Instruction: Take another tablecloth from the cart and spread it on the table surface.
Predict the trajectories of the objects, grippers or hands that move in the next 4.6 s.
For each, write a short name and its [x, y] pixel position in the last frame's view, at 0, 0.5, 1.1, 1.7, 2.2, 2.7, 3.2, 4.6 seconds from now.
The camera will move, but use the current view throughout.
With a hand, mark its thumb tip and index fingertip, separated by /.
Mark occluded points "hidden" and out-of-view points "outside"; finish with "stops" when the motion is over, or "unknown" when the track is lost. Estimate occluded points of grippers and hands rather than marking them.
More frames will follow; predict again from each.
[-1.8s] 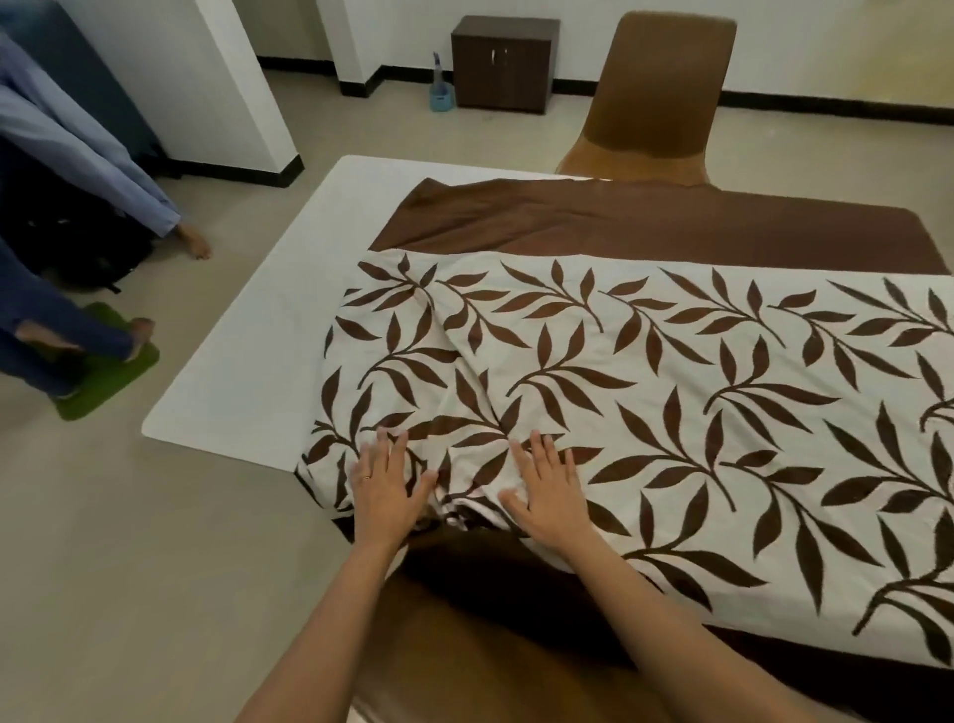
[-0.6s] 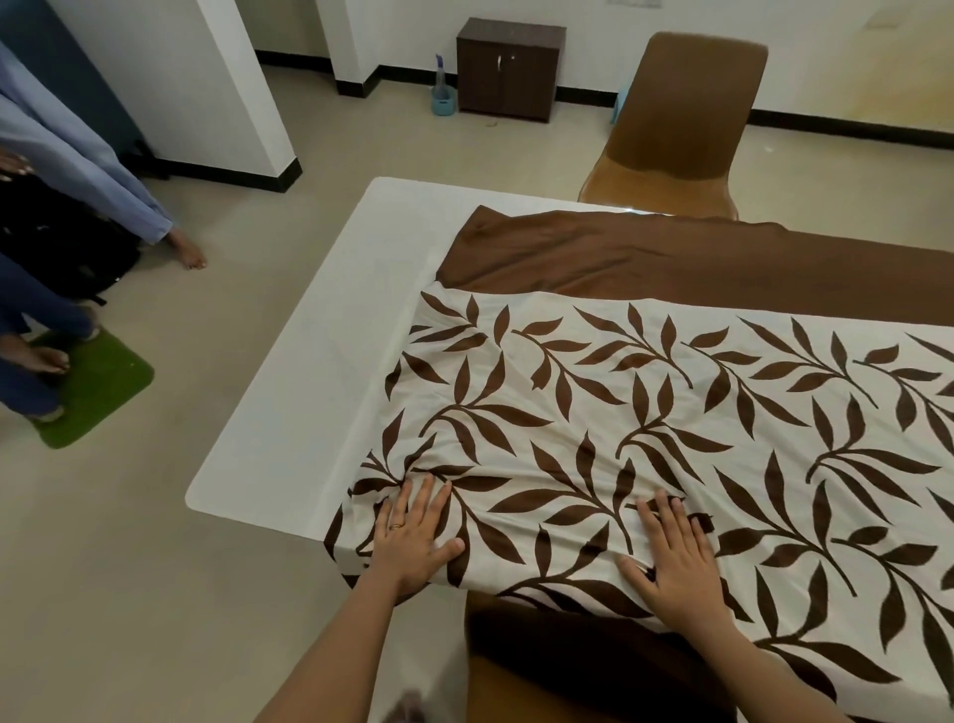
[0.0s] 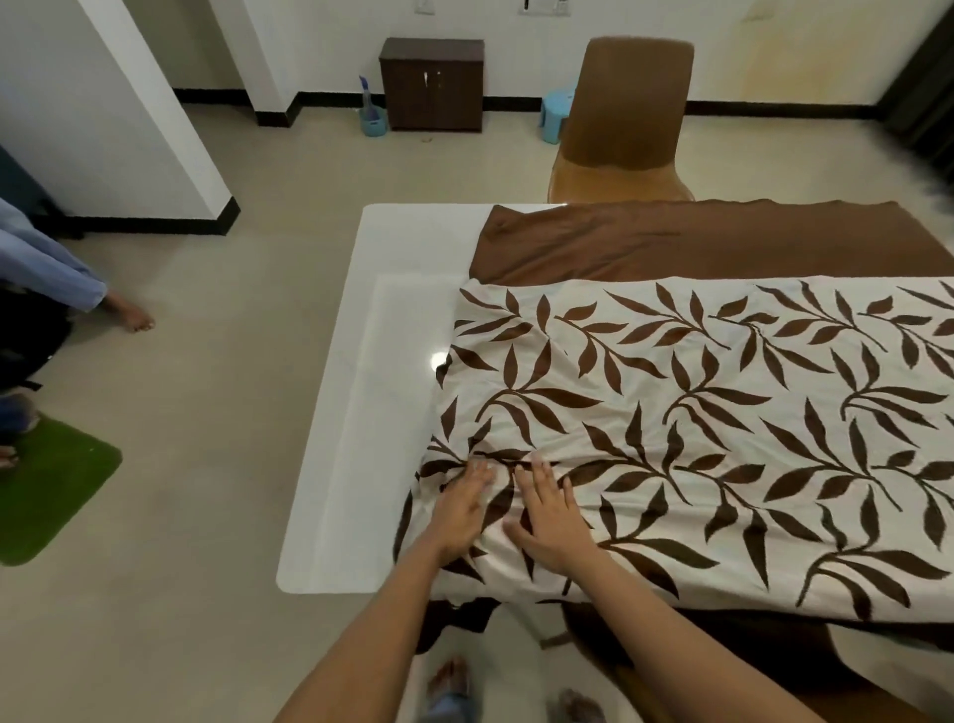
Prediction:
brown and white leaf-patterned tablecloth: [723, 465] [689, 463] [715, 475] [714, 466] [724, 472] [744, 484] [706, 485] [639, 496]
left hand: [477, 491]/[483, 460] [430, 515]/[417, 490] [404, 451]/[396, 460] [479, 500]/[471, 461] [520, 471]/[516, 451] [491, 460]/[462, 470] [474, 471]/[482, 488] [286, 455]/[296, 464]
right hand: [505, 511]/[521, 460] [460, 517]/[486, 468] [579, 473]/[570, 465] [486, 498]/[502, 458] [562, 428]/[543, 427] [624, 453]/[614, 461] [473, 470]/[492, 448] [363, 518]/[384, 449]

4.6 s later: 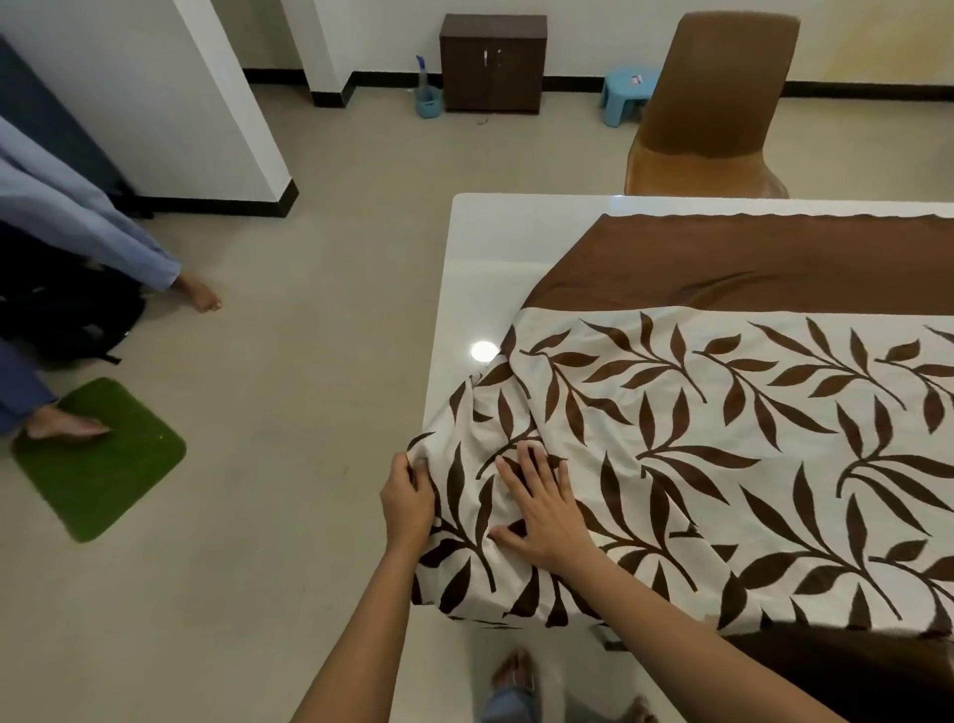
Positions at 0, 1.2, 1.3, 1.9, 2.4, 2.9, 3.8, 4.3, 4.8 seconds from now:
brown and white leaf-patterned tablecloth: [812, 529] [857, 546] [868, 545] [812, 519] [764, 503] [782, 498] [726, 483] [723, 470] [737, 492]
left hand: [413, 457]/[421, 465] [475, 458]/[456, 425] [442, 442]/[424, 420] [426, 400]/[425, 395] [461, 393]/[465, 397] [503, 358]/[505, 367] [495, 367]/[486, 329] [489, 322]/[481, 292] [481, 372]/[481, 336]
right hand: [490, 525]/[507, 455] [558, 495]/[580, 445] [567, 485]/[588, 440] [510, 458]/[542, 429] [520, 407]/[533, 404] [526, 387]/[539, 383] [508, 410]/[562, 386] [490, 399]/[533, 366] [484, 427]/[529, 397]

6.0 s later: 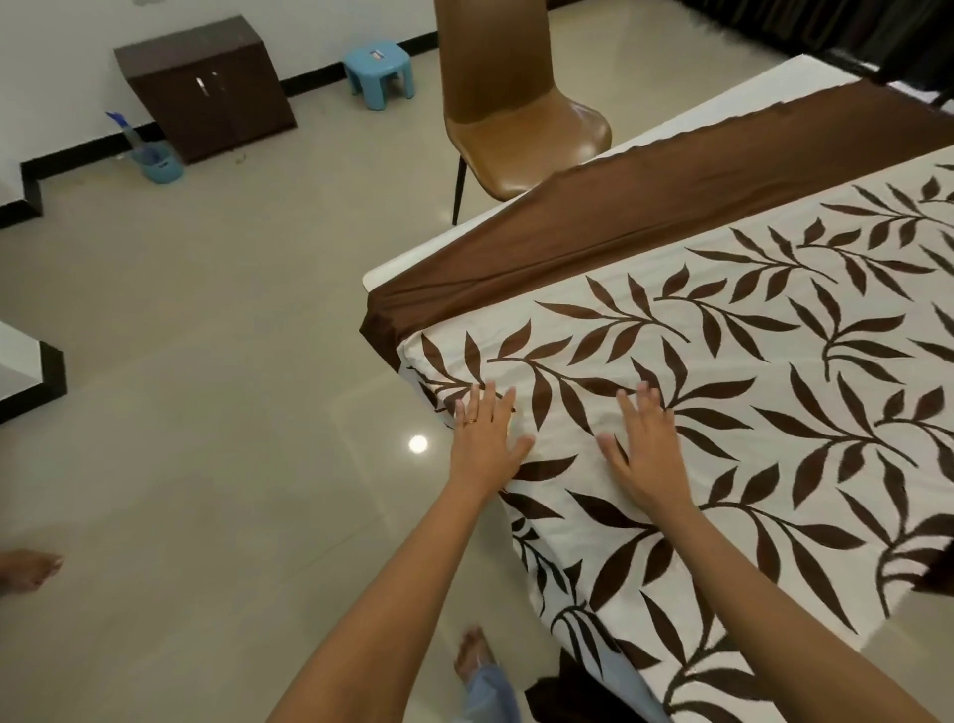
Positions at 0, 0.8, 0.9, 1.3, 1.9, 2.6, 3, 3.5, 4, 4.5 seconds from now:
brown and white leaf-patterned tablecloth: [842, 432] [887, 431] [877, 430] [789, 423] [733, 366] [689, 340] [645, 343] [662, 318] [660, 280] [756, 232]
left hand: [533, 434]/[508, 387] [538, 435]/[506, 396] [518, 434]/[487, 397] [435, 412]/[407, 379] [419, 305]/[386, 272] [425, 254]/[431, 261] [379, 236]/[372, 219] [430, 259]/[427, 233] [456, 240]/[463, 216] [498, 227]/[510, 220]
right hand: [609, 433]/[635, 397] [659, 427]/[710, 393] [597, 435]/[634, 389] [538, 436]/[565, 391] [521, 380]/[551, 375] [453, 303]/[482, 271] [483, 293]/[514, 274] [533, 281]/[588, 285] [507, 260]/[562, 265] [546, 244]/[593, 245]

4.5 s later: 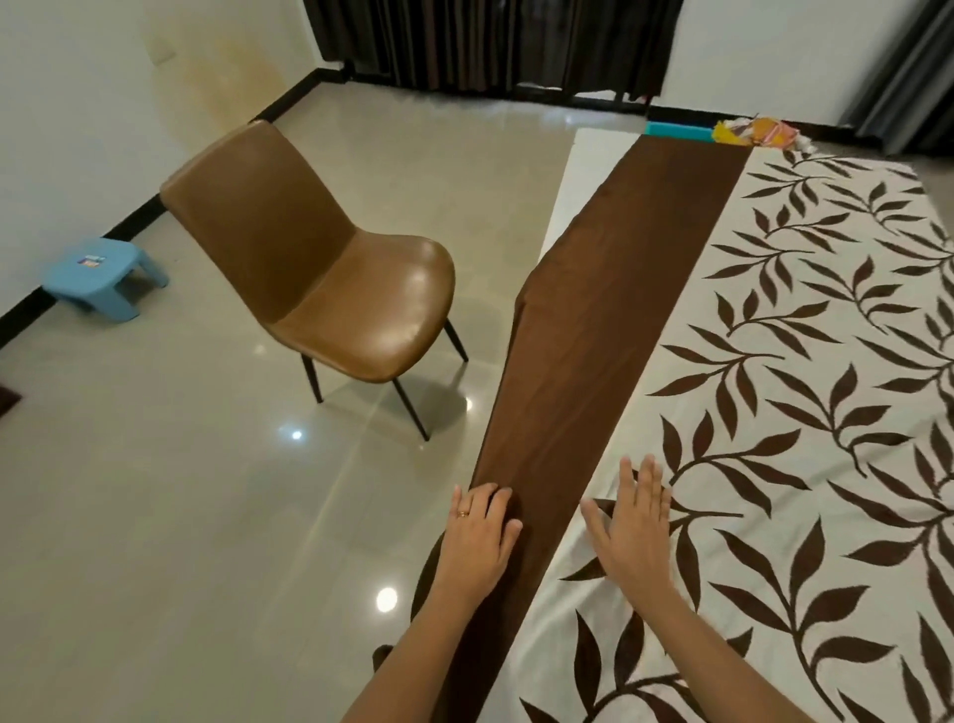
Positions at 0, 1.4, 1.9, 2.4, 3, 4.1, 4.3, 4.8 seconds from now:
brown and white leaf-patterned tablecloth: [879, 425] [819, 423] [797, 380] [802, 343] [753, 307] [731, 253] [728, 240] [716, 237]
left hand: [518, 514]/[510, 481] [554, 368]/[577, 342] [546, 341]/[551, 339] [623, 257]/[641, 240] [574, 242]/[587, 229] [575, 180]/[574, 176] [584, 160]/[576, 168] [594, 153]/[590, 138]
right hand: [585, 498]/[628, 461] [582, 374]/[614, 359] [546, 362]/[580, 365] [605, 279]/[648, 279] [548, 274]/[583, 284] [575, 222]/[613, 223] [592, 212]/[629, 217] [636, 210]/[676, 215]

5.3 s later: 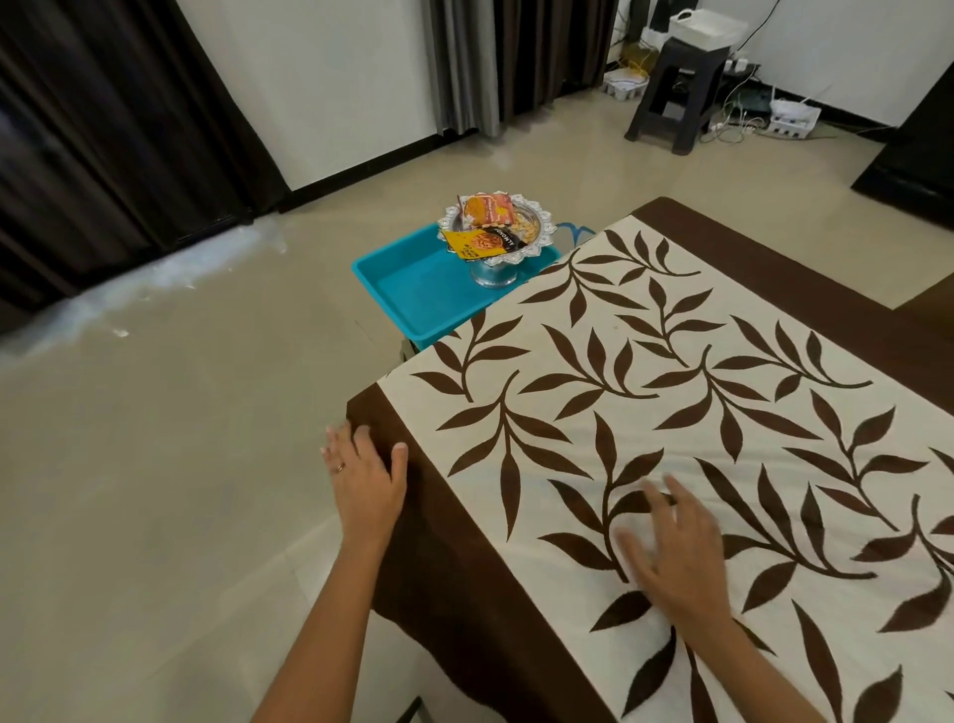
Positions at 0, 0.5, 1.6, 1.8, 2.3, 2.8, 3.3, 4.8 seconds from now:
brown and white leaf-patterned tablecloth: [879, 566] [890, 550] [948, 635] [953, 649] outside outside outside outside
left hand: [405, 436]/[373, 422] [430, 411]/[394, 379] [768, 568]/[742, 505] [903, 691]/[879, 609] outside outside outside outside
right hand: [630, 517]/[656, 479] [705, 502]/[759, 483] [854, 624]/[905, 592] outside outside outside outside outside

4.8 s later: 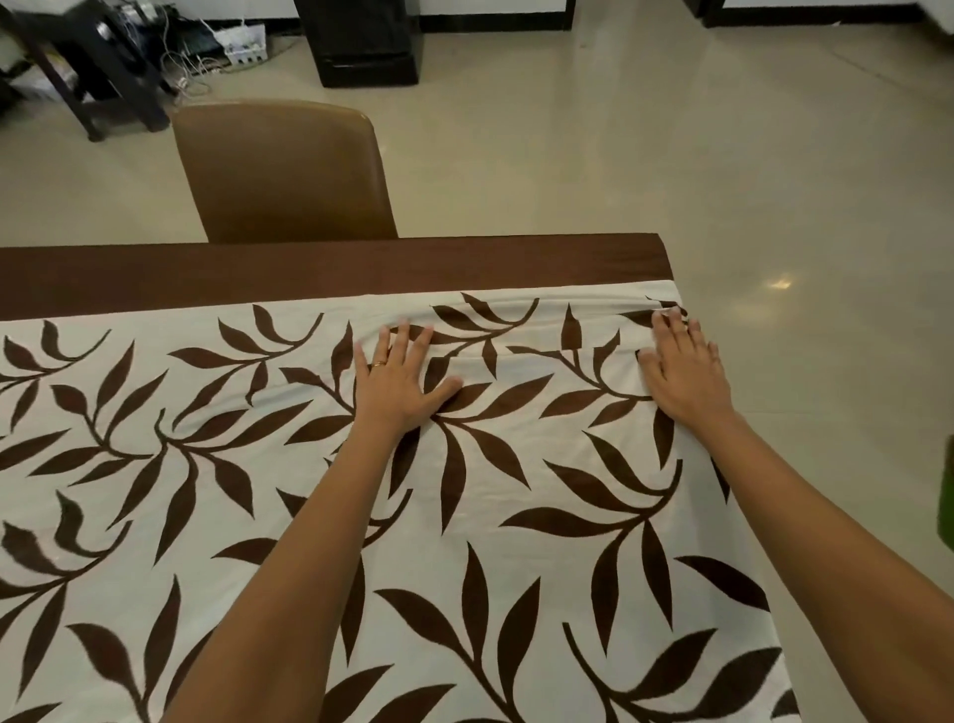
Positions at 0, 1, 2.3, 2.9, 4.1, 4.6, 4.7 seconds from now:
brown and white leaf-patterned tablecloth: [194, 492] [221, 455] [135, 592] [84, 634] [82, 653] [32, 678] [33, 665]
left hand: [458, 369]/[429, 323] [354, 373]/[310, 342] outside outside outside outside outside
right hand: [648, 346]/[663, 311] [635, 356]/[667, 319] outside/[645, 674] outside/[587, 715] outside outside outside

